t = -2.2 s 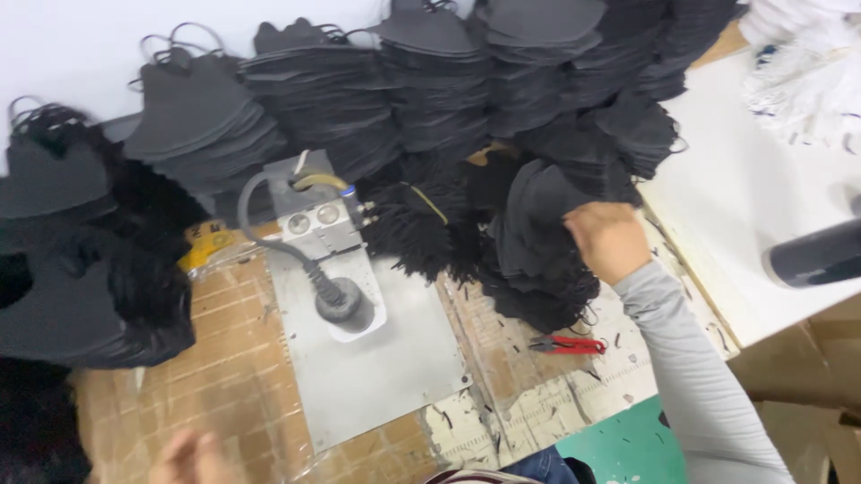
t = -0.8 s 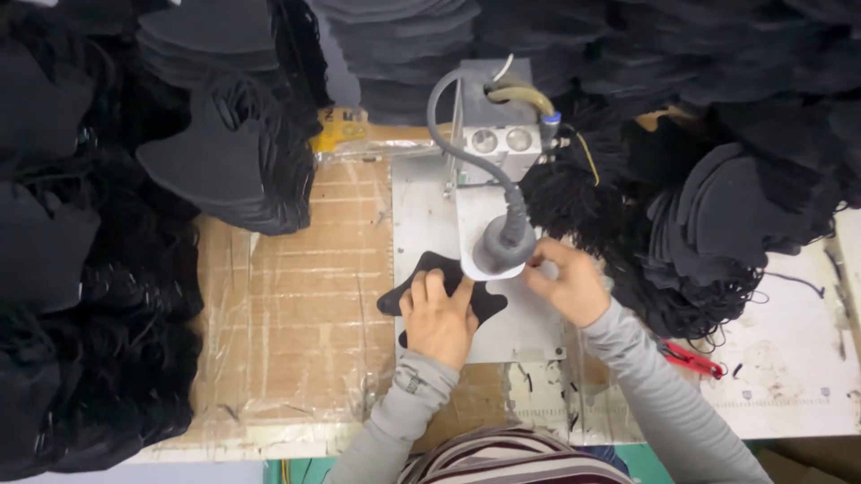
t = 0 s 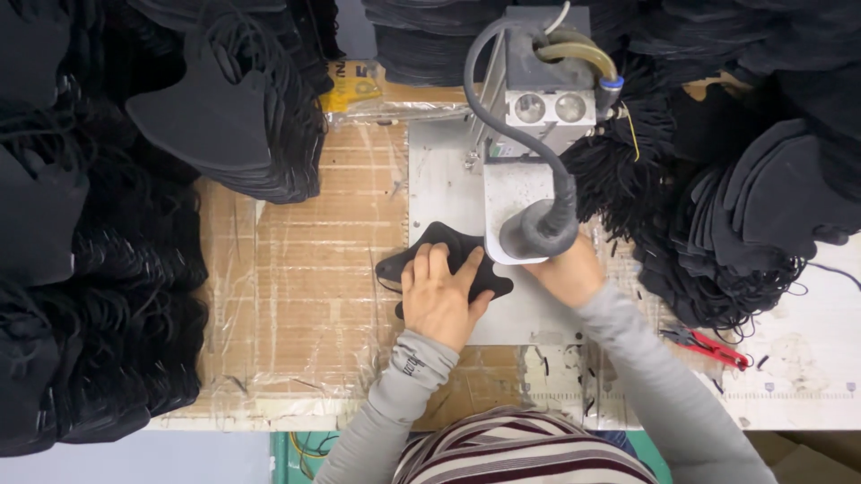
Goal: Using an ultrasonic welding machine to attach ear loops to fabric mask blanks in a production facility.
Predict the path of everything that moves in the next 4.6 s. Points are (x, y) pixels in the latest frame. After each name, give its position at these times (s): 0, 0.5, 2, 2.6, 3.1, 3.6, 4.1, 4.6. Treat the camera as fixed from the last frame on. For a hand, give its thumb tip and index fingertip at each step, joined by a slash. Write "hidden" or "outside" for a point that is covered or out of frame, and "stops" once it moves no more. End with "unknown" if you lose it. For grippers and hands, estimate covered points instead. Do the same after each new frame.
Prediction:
black fabric mask: (447, 269) (440, 240) (311, 297) (303, 306) stops
black fabric mask: hidden hidden (749, 200) (824, 204) (550, 332) (479, 288) (462, 275) (459, 274)
left hand: (489, 294)/(478, 246) (486, 266)/(468, 218) (304, 306)/(276, 271) (355, 307)/(335, 287) (516, 363)/(525, 343) (497, 331)/(484, 297) (498, 299)/(489, 270) (496, 308)/(482, 261)

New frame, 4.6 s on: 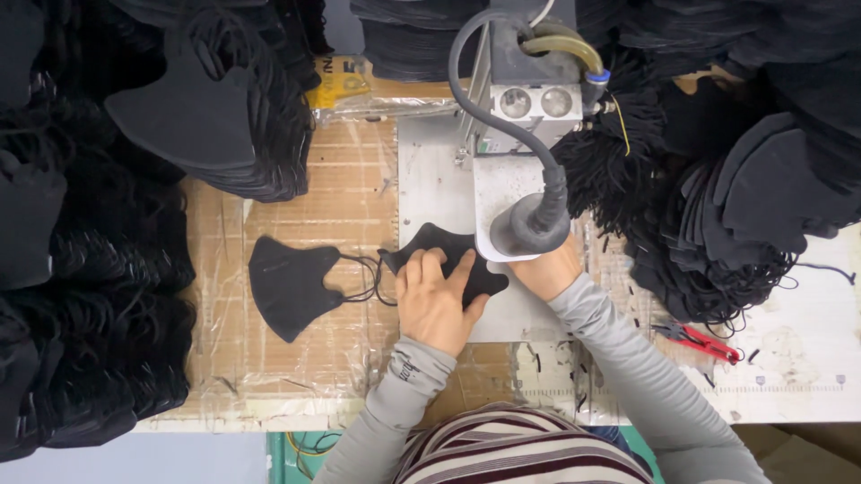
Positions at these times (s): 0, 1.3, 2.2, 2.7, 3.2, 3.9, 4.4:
black fabric mask: (447, 265) (433, 229) (340, 271) (276, 291) (291, 285) stops
black fabric mask: hidden hidden hidden (769, 174) (572, 343) (458, 279) (445, 267)
left hand: (485, 298)/(471, 252) (475, 262)/(455, 215) (329, 289)/(304, 253) (297, 315)/(239, 284) (512, 347)/(513, 329) (483, 294)/(473, 267) (488, 296)/(473, 246)
right hand: (502, 244)/(508, 228) (515, 243)/(516, 223) (759, 231)/(767, 206) (762, 217)/(772, 209) (584, 363)/(595, 348) (585, 185)/(587, 179) (510, 248)/(507, 230)

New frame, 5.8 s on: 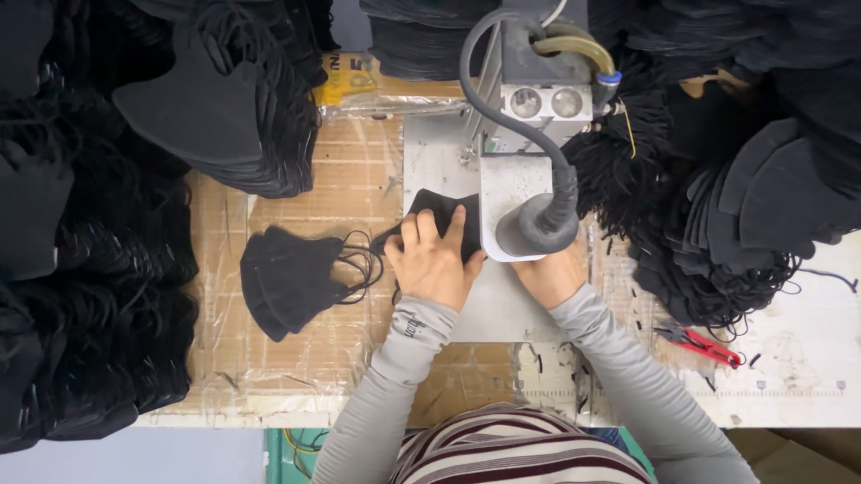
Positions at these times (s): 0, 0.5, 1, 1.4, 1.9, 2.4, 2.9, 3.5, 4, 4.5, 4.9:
black fabric mask: (441, 229) (441, 236) (311, 282) (305, 280) (311, 292) stops
black fabric mask: hidden hidden (759, 201) (816, 191) (729, 315) (546, 306) (490, 284) (464, 272) (458, 265) (456, 260) (449, 243)
left hand: (483, 257)/(459, 207) (477, 263)/(443, 210) (305, 305)/(282, 266) (310, 303)/(264, 269) (541, 354)/(534, 316) (485, 342)/(491, 321) (506, 313)/(493, 278) (493, 300)/(491, 258) (496, 295)/(487, 252) (491, 292)/(483, 249) (488, 274)/(476, 228)
right hand: (508, 249)/(515, 224) (655, 238)/(661, 225) unknown

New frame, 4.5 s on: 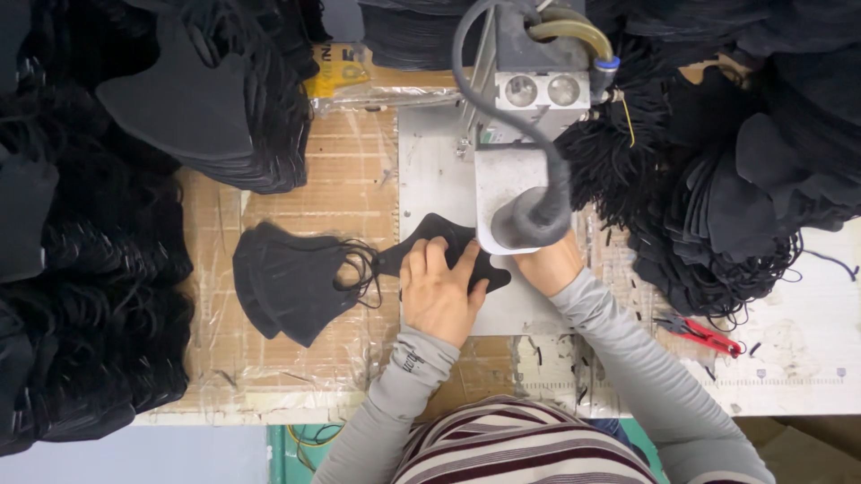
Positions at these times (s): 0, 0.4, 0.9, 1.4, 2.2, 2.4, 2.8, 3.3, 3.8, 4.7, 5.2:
black fabric mask: (445, 253) (438, 235) (436, 222) (432, 216) (369, 274) (336, 271) (287, 288) (307, 291) stops
black fabric mask: hidden hidden hidden hidden hidden hidden (759, 174) (556, 316) (548, 340) (485, 289) (456, 264)
black elastic ear loop: hidden (526, 268) hidden hidden (435, 272) hidden hidden hidden hidden hidden hidden
left hand: (483, 285)/(474, 241) (479, 266)/(467, 220) (479, 252)/(464, 205) (479, 243)/(459, 199) (352, 286)/(341, 250) (326, 288)/(306, 253) (296, 310)/(262, 275) (538, 360)/(526, 310) (537, 357)/(532, 325) (465, 340)/(470, 317) (479, 291)/(481, 251)
right hand: (511, 236)/(510, 223) (549, 287)/(534, 279) (509, 244)/(515, 221) (506, 239)/(511, 219) (677, 275)/(673, 273) (764, 257)/(761, 253) (768, 198)/(791, 170) (586, 328)/(592, 318) (549, 342)/(567, 331) (563, 196)/(554, 178) (541, 245)/(539, 232)

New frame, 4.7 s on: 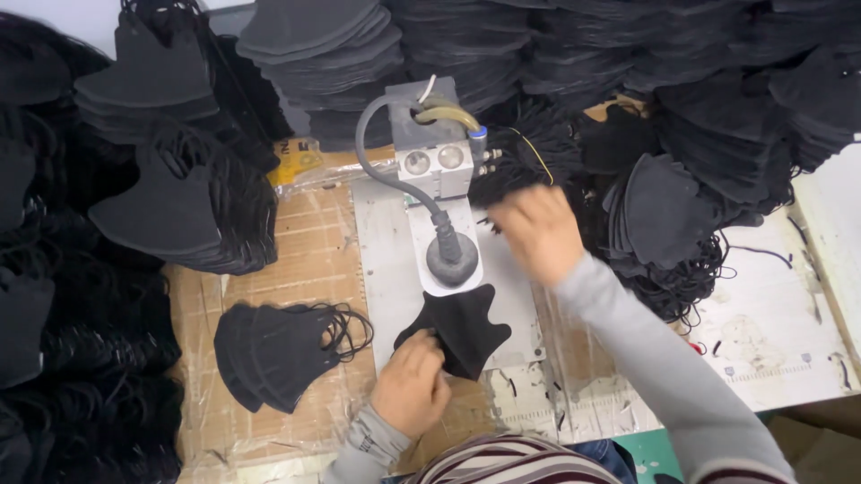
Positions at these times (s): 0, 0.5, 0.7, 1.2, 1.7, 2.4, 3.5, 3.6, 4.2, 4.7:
black fabric mask: (455, 327) (425, 307) (421, 305) (418, 303) (407, 282) (405, 271) (311, 328) (304, 332) (281, 339) (286, 352)
black fabric mask: (667, 207) (667, 207) (667, 207) (667, 207) (667, 207) (667, 207) (667, 207) (667, 207) (678, 200) (523, 366)
left hand: (443, 377)/(443, 354) (451, 329)/(448, 292) (464, 328)/(445, 289) (460, 325)/(440, 286) (452, 303)/(429, 266) (446, 295)/(424, 255) (316, 344)/(296, 307) (304, 350)/(285, 315) (291, 361)/(268, 333) (499, 395)/(481, 351)
right hand: (507, 234)/(495, 220) (498, 279)/(494, 268) (486, 286)/(483, 272) (476, 281)/(476, 267) (507, 307)/(493, 304) (470, 283)/(473, 267) unknown

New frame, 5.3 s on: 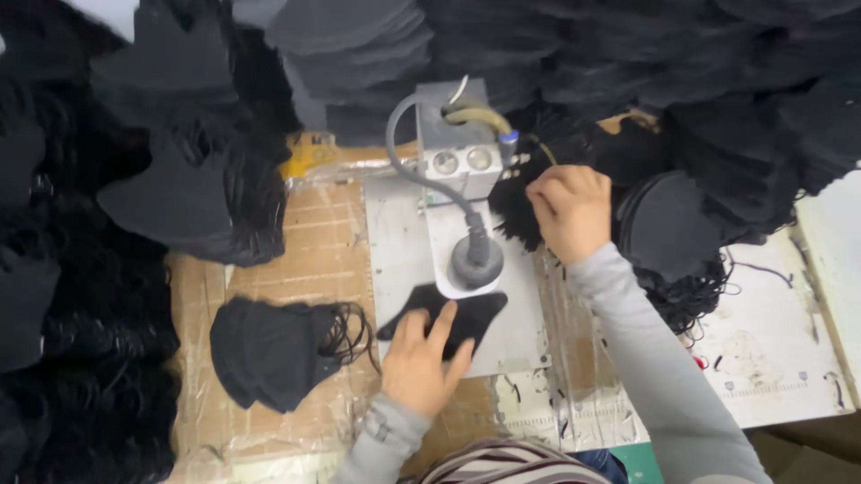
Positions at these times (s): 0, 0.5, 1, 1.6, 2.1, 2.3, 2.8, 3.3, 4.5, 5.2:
black fabric mask: (444, 315) (428, 304) (423, 297) (408, 275) (405, 272) (404, 270) (415, 317) (297, 344) (285, 356) (285, 356)
black fabric mask: (677, 222) (677, 222) (677, 222) (677, 222) (677, 222) (677, 222) (677, 222) (687, 219) (461, 326) (428, 312)
left hand: (465, 348)/(450, 311) (463, 327)/(445, 284) (461, 326)/(442, 282) (450, 301)/(426, 260) (449, 296)/(425, 256) (449, 294)/(425, 254) (387, 332)/(388, 289) (291, 363)/(266, 328) (459, 375)/(460, 358) (458, 330)/(451, 292)
right hand: (532, 200)/(532, 196) (479, 290)/(479, 270) (468, 280)/(476, 265) (486, 298)/(481, 282) (475, 282)/(475, 267) (478, 281)/(479, 266) (585, 276)/(586, 264) (685, 260)/(690, 238) (541, 269)/(532, 256) (518, 275)/(517, 272)

